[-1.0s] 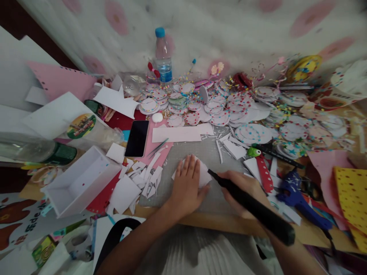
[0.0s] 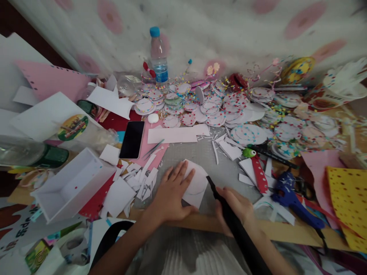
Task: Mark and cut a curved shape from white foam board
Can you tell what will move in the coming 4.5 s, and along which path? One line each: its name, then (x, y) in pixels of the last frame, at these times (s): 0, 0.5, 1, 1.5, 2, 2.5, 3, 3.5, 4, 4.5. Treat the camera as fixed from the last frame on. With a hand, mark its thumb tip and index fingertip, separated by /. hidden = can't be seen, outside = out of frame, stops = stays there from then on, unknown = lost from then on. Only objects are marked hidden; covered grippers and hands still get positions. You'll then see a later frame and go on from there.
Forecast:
white foam board piece: (193, 183) (199, 175) (200, 174) (200, 171) (202, 172) (202, 173) (203, 175) (203, 176) (210, 175) (210, 175)
black utility knife: (235, 227) (242, 205) (246, 214) (252, 192) (241, 212) (246, 220) (247, 213) (249, 218) (255, 196) (259, 206)
left hand: (197, 209)/(196, 171) (213, 193)/(195, 163) (214, 192)/(195, 164) (215, 184)/(194, 160) (209, 191)/(200, 158) (212, 191)/(201, 159) (214, 187)/(196, 163) (214, 188)/(197, 163) (212, 196)/(214, 172) (213, 192)/(213, 170)
right hand: (220, 200)/(214, 192) (221, 183)/(213, 176) (225, 190)/(217, 182) (226, 178)/(218, 175) (224, 186)/(217, 181) (227, 190)/(221, 183) (225, 189)/(217, 181) (228, 191)/(222, 183) (231, 179)/(220, 175) (236, 186)/(224, 178)

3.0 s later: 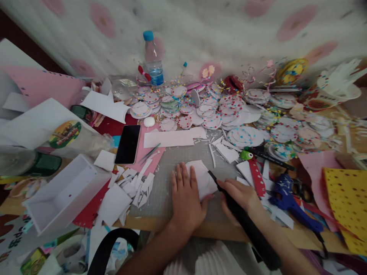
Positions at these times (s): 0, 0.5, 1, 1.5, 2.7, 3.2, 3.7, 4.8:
white foam board piece: (200, 180) (199, 181) (207, 180) (207, 180) (194, 180) (193, 180) (194, 179) (185, 173)
black utility knife: (244, 220) (246, 225) (252, 202) (256, 212) (240, 198) (234, 223) (221, 235) (241, 209)
left hand: (211, 192)/(192, 167) (211, 193)/(193, 167) (209, 202)/(211, 177) (210, 198)/(209, 175) (194, 200)/(195, 176) (194, 199)/(195, 176) (194, 200)/(195, 176) (188, 194)/(193, 175)
right hand: (222, 194)/(214, 187) (225, 197)/(219, 189) (227, 185)/(217, 180) (233, 191)/(221, 183) (215, 181)/(209, 183) (214, 196)/(207, 192) (210, 209)/(204, 201) (215, 186)/(211, 178)

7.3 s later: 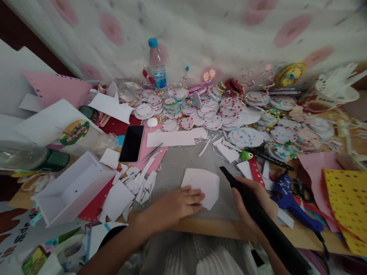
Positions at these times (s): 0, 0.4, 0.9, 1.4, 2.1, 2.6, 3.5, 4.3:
white foam board piece: (201, 187) (191, 180) (188, 179) (188, 179) (188, 179) (191, 176) (193, 174) (193, 173)
black utility knife: (260, 218) (251, 216) (238, 212) (239, 210) (225, 224) (245, 208) (255, 207) (247, 219)
left hand: (193, 212)/(205, 210) (198, 200)/(194, 173) (181, 198)/(192, 176) (181, 198)/(192, 175) (181, 196)/(192, 175) (190, 194)/(194, 171) (199, 192)/(196, 169) (201, 187)/(196, 167)
right hand: (235, 189)/(236, 180) (226, 190)/(223, 180) (214, 192)/(205, 182) (215, 189)/(206, 182) (210, 199)/(203, 189) (219, 188)/(210, 181) (227, 188)/(217, 181) (225, 191)/(220, 182)

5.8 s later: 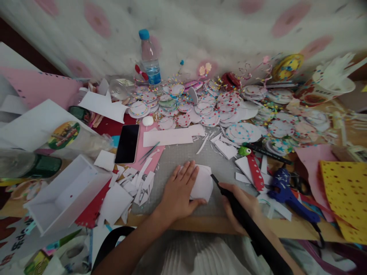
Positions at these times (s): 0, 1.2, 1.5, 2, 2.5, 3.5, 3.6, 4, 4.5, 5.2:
white foam board piece: (199, 183) (195, 192) (189, 201) (185, 201) (190, 209) (195, 210) (194, 207) (196, 210) (189, 226) (192, 208)
black utility knife: (248, 224) (249, 223) (217, 195) (231, 191) (218, 220) (226, 204) (222, 212) (217, 209) (217, 208) (219, 207)
left hand: (207, 202)/(199, 168) (201, 214)/(191, 165) (196, 226)/(185, 172) (204, 230)/(181, 174) (210, 242)/(191, 188) (218, 237)/(195, 189) (217, 240)/(194, 187) (219, 248)/(197, 188) (212, 225)/(198, 180) (196, 196)/(188, 186)
right hand: (225, 200)/(219, 188) (233, 194)/(228, 180) (226, 188)/(211, 173) (227, 191)/(223, 177) (219, 233)/(210, 213) (224, 213)/(219, 196) (222, 222)/(215, 202) (220, 220)/(211, 201) (215, 215)/(208, 200) (206, 202)/(205, 195)

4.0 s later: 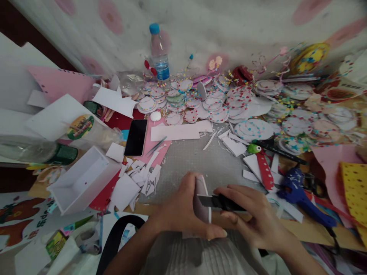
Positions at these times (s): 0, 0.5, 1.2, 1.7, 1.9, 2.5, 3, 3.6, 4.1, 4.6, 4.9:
white foam board piece: (201, 202) (194, 216) (197, 200) (201, 192) (197, 194) (195, 197) (193, 193) (202, 184) (190, 185) (195, 194) (189, 191)
black utility knife: (222, 202) (222, 201) (224, 201) (225, 195) (224, 212) (236, 186) (219, 196) (230, 186) (225, 191) (227, 197) (225, 198)
left hand: (222, 238)/(203, 182) (216, 215)/(204, 174) (201, 188)/(193, 179) (205, 216)/(194, 165) (201, 222)/(196, 168) (196, 227)/(192, 171) (196, 221)/(193, 169) (203, 204)/(197, 159) (182, 178)/(179, 167) (184, 182)/(183, 171) (183, 183)/(186, 178)
right hand: (224, 213)/(216, 194) (220, 207)/(213, 194) (211, 195)/(211, 189) (222, 198)/(214, 190) (222, 221)/(219, 207) (226, 187)/(226, 180) (213, 194)/(215, 185) (216, 174)/(216, 175) (214, 179)/(214, 184) (222, 187)/(221, 200) (219, 181)/(219, 197)

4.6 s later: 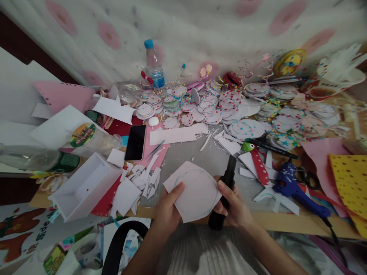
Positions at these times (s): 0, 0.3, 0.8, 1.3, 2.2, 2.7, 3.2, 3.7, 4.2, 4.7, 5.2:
white foam board piece: (194, 192) (189, 190) (185, 201) (186, 202) (186, 170) (194, 171) (195, 171) (195, 169) (186, 170) (192, 185) (192, 185)
black utility knife: (224, 192) (222, 193) (219, 196) (214, 204) (229, 181) (226, 196) (217, 188) (214, 182) (243, 187) (225, 193) (221, 191)
left hand: (183, 181)/(182, 171) (182, 182)/(185, 178) (177, 190)/(178, 180) unknown
right hand: (218, 182)/(218, 196) (214, 178)/(216, 193) (205, 186)/(208, 195) (205, 190)/(205, 200) (219, 166)/(219, 171) (213, 189)/(211, 184) (213, 188)/(212, 185) (217, 187)/(214, 185) (221, 177)/(227, 173) (211, 176)/(218, 174) (204, 176)/(214, 174)

